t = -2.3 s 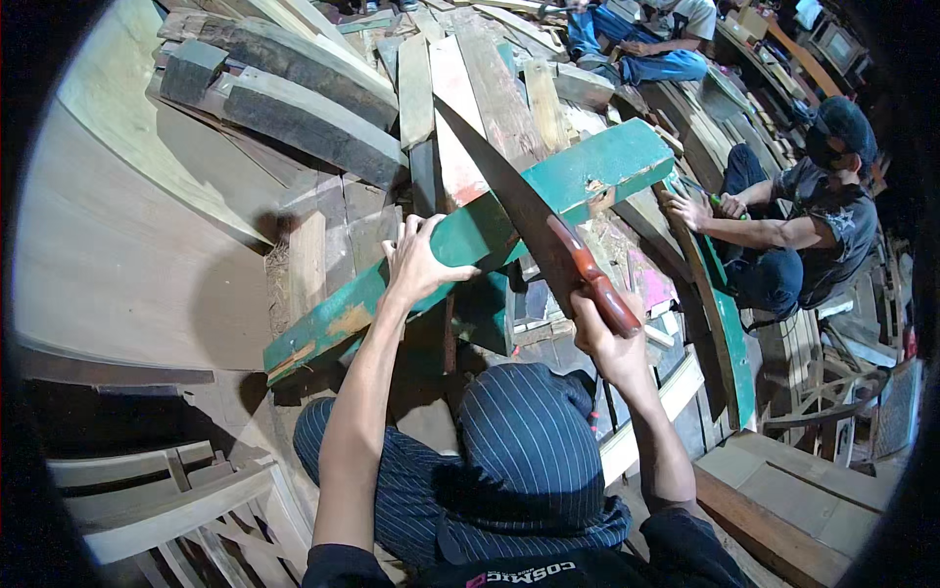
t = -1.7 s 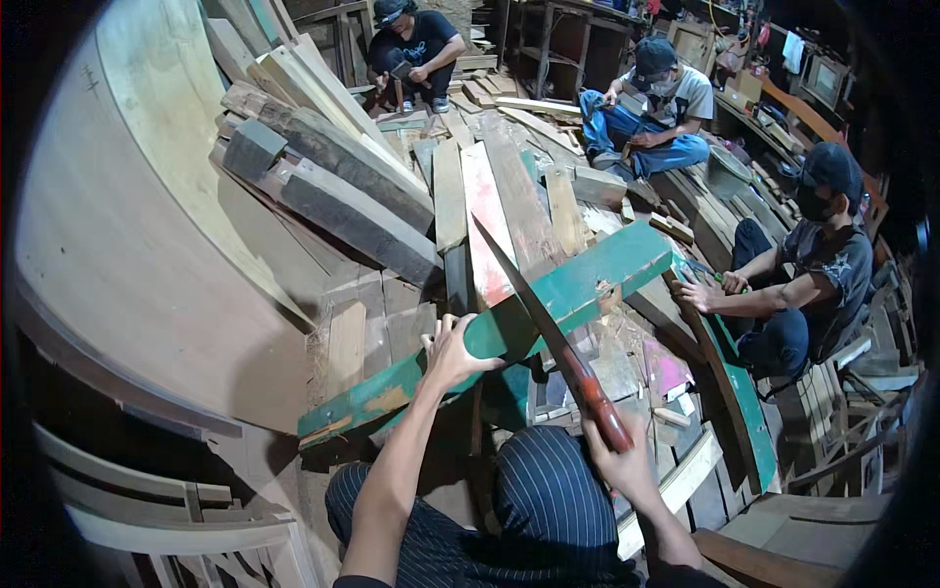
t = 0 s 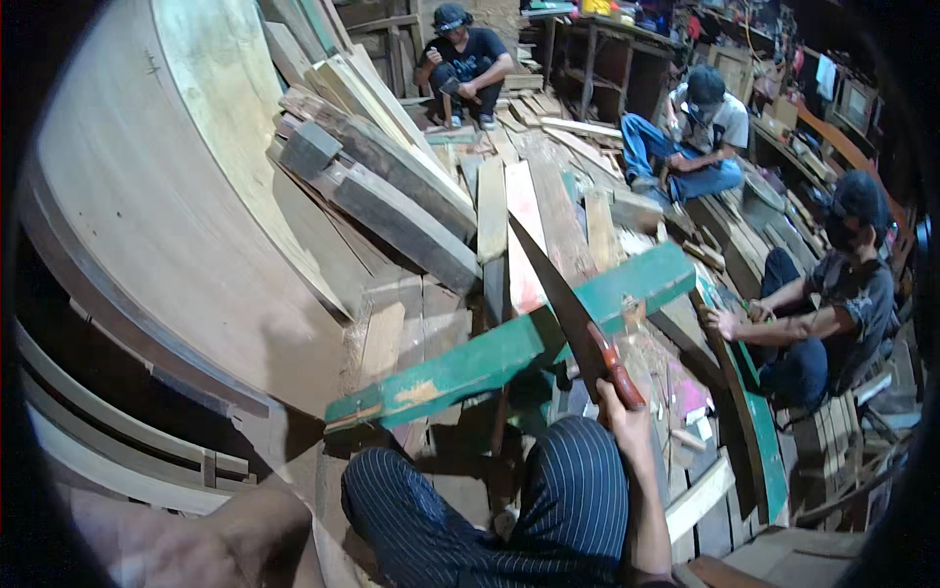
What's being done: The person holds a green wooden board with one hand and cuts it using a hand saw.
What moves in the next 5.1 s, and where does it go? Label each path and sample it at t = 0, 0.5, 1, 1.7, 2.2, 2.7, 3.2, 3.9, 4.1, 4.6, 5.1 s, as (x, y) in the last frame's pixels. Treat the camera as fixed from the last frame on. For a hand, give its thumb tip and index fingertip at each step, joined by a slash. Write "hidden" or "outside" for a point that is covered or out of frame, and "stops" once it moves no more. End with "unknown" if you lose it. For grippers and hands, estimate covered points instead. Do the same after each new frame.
hand saw with red-brown handle: (577, 323) (570, 323) (581, 323) (570, 322) (570, 323) (569, 321) (568, 320) (564, 321) (573, 321) (562, 324) (557, 324)
right hand: (599, 385)/(601, 397) (597, 383)/(598, 393) (601, 388)/(603, 402) (591, 391)/(591, 391) (592, 390)/(594, 383) (593, 388)/(594, 386) (595, 385)/(596, 389) (589, 393)/(593, 398) (591, 401)/(597, 398) (579, 398)/(587, 392) (572, 409)/(579, 401)

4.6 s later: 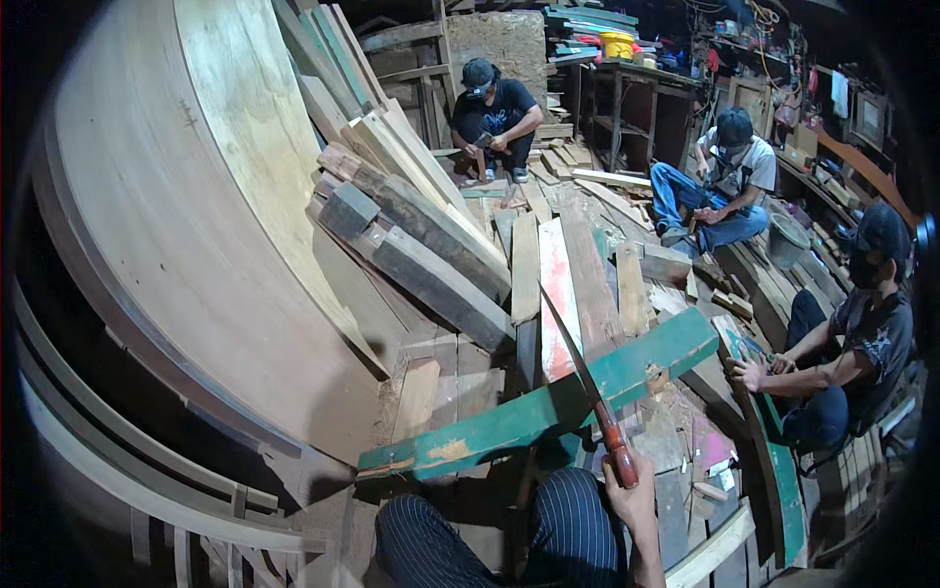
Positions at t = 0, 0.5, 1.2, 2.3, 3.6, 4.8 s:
hand saw with red-brown handle: (593, 392) (589, 393) (591, 395) (628, 448) (633, 461) (617, 438)
left hand: (382, 573)/(387, 577) (384, 573)/(387, 575) outside (559, 438)/(537, 383) stops
right hand: (605, 462)/(614, 456) (599, 471)/(605, 464) (597, 473)/(603, 460) (653, 533)/(655, 536) (649, 563)/(654, 555) (633, 508)/(636, 509)

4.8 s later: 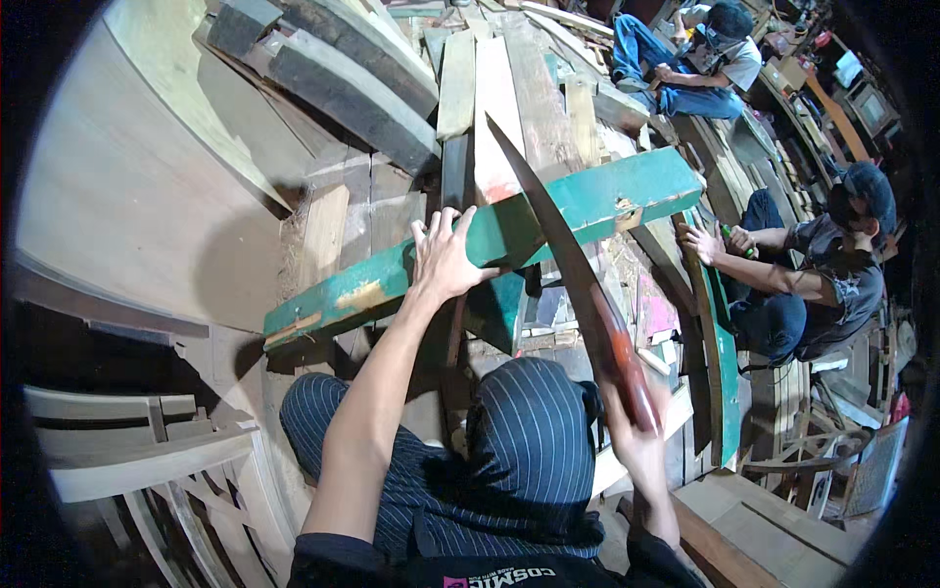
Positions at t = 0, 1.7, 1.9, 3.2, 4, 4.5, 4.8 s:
hand saw with red-brown handle: (585, 287) (577, 255) (566, 229) (576, 239) (591, 329) (564, 235) (600, 337)
right hand: (606, 384)/(608, 385) (602, 359)/(602, 354) (597, 318)/(602, 316) (593, 317)/(606, 303) (606, 450)/(610, 424) (581, 324)/(600, 306) (608, 470)/(609, 462)

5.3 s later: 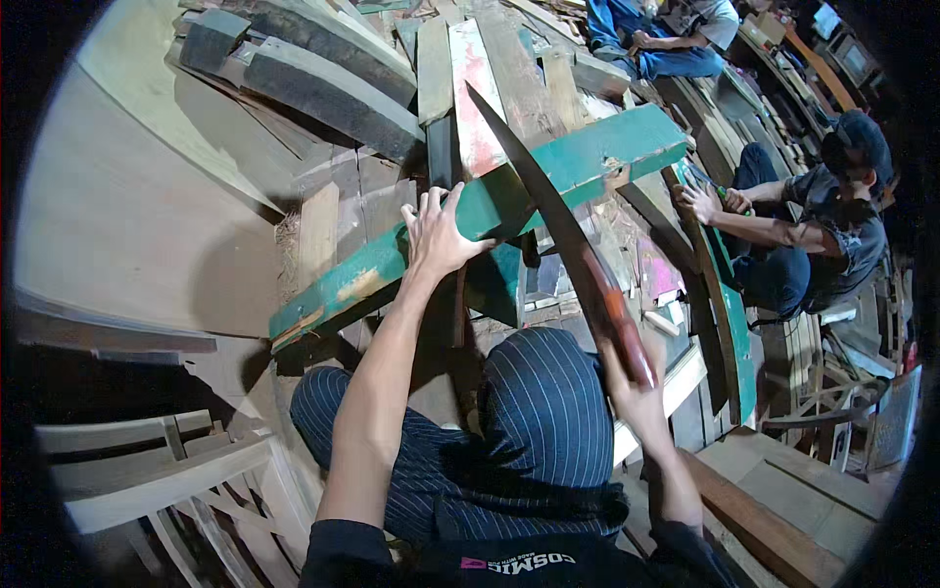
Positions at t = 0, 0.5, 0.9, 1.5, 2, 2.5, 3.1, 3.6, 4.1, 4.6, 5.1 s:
hand saw with red-brown handle: (573, 243) (563, 178) (614, 307) (627, 308) (580, 256) (562, 187) (565, 177) (571, 181) (605, 271) (561, 185) (605, 267)
left hand: (490, 242)/(459, 184) (505, 240)/(474, 181) (499, 241)/(466, 181) (508, 241)/(473, 180) (491, 245)/(458, 184) (503, 242)/(470, 180) (508, 240)/(476, 181) (502, 243)/(471, 183) (501, 242)/(472, 181) (505, 242)/(478, 182) (500, 237)/(470, 177)
right hand: (600, 345)/(604, 338) (592, 250)/(599, 256) (651, 431)/(651, 437) (666, 440)/(666, 444) (613, 367)/(612, 353) (590, 256)/(595, 263) (587, 235)/(594, 251) (596, 252)/(590, 244) (648, 385)/(654, 380) (589, 261)/(598, 270) (643, 376)/(641, 372)

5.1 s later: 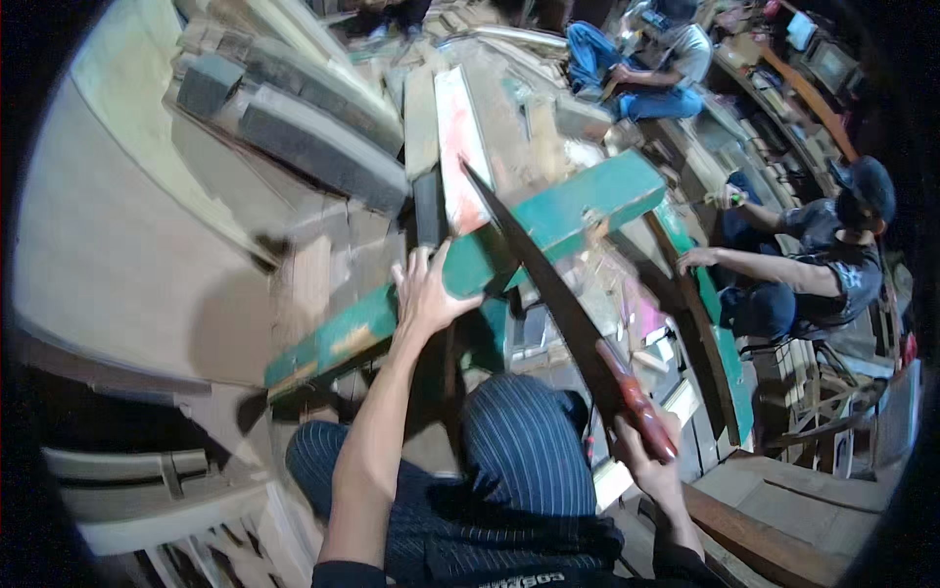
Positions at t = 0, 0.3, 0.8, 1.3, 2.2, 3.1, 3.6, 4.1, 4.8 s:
hand saw with red-brown handle: (574, 323) (529, 250) (565, 307) (573, 339) (566, 323) (572, 323) (544, 272) (606, 253) (552, 309)
right hand: (616, 422)/(615, 418) (555, 320)/(562, 319) (601, 407)/(603, 409) (612, 449)/(607, 452) (603, 426)/(604, 440) (598, 430)/(601, 433) (563, 362)/(569, 352) (586, 362)/(592, 364) (570, 416)/(581, 401)

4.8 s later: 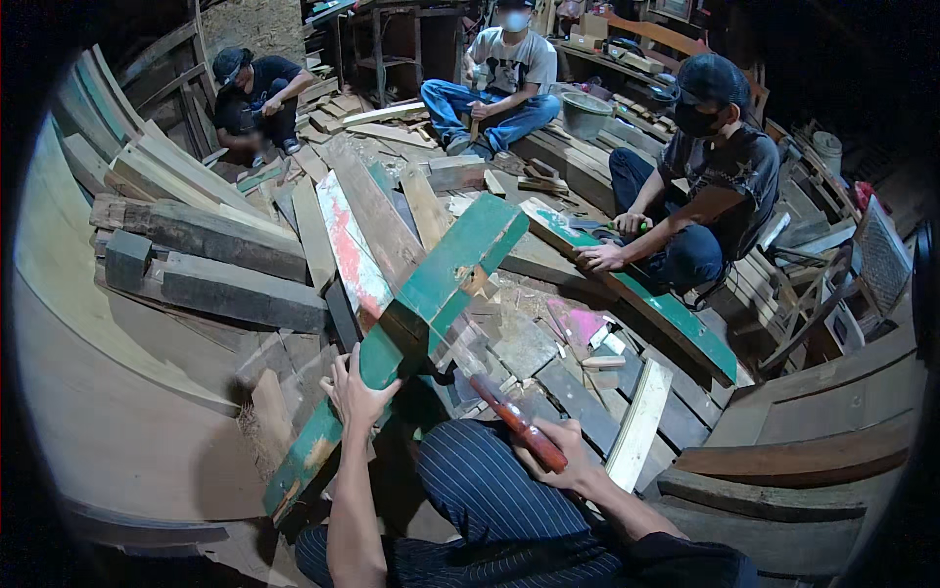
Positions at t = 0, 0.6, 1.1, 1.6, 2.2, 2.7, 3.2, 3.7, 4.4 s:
hand saw with red-brown handle: (455, 365) (452, 342) (454, 330) (471, 353) (462, 367) (518, 355) (508, 318) (524, 290) (478, 367)
right hand: (514, 449)/(518, 433) (511, 417)/(519, 407) (523, 420)/(533, 404) (553, 426)/(562, 419) (535, 437)/(536, 426) (619, 413)/(617, 406) (597, 412)/(599, 412) (615, 371)/(610, 391) (562, 436)/(566, 432)

